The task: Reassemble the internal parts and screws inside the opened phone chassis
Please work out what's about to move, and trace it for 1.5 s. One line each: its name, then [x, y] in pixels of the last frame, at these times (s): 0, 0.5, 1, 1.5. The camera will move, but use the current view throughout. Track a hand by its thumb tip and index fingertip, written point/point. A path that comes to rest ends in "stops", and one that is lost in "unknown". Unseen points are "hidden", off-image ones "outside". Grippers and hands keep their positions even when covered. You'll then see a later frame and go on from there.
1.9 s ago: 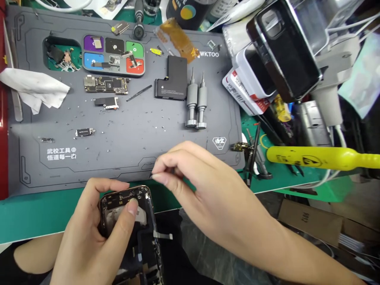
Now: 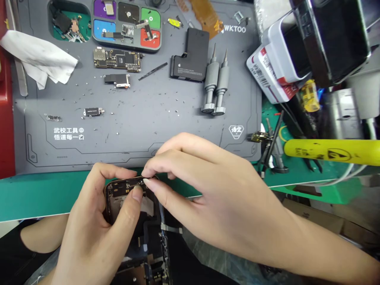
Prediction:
left hand: [134, 182]/[126, 181] [147, 173]/[127, 164] [135, 180]/[124, 179] [135, 180]/[125, 178]
right hand: [155, 173]/[147, 183] [151, 173]/[147, 187] [164, 164]/[144, 173] [158, 174]/[143, 181]

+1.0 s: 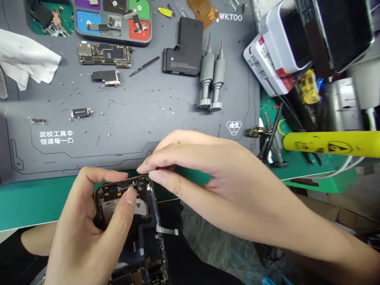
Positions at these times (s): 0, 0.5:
right hand: [158, 166]/[138, 177] [152, 177]/[138, 184]

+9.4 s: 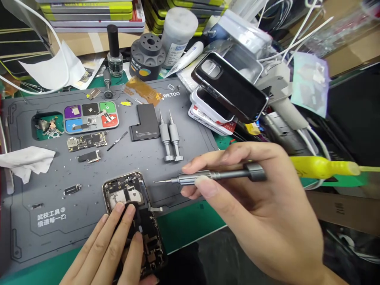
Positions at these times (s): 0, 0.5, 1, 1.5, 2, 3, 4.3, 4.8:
grey precision screwdriver: [211, 176] [202, 178] [196, 188] [188, 200] [188, 204] [202, 183] [187, 178] [184, 180]
right hand: [189, 177]/[222, 169] [185, 177]/[215, 173] [179, 185]/[206, 183] [173, 196]/[202, 198] [170, 202]/[197, 201] [179, 182]/[211, 176] [162, 176]/[187, 188] [160, 181]/[178, 190]

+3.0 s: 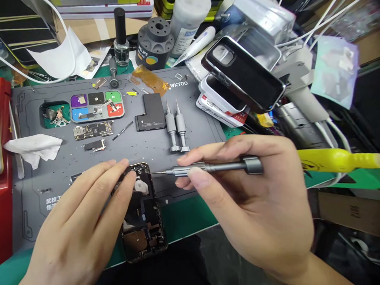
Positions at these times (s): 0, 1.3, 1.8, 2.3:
grey precision screwdriver: [209, 168] [193, 165] [189, 167] [182, 173]
right hand: [184, 168]/[219, 160] [167, 164]/[192, 174] [165, 168]/[184, 176] [162, 171]/[167, 180]

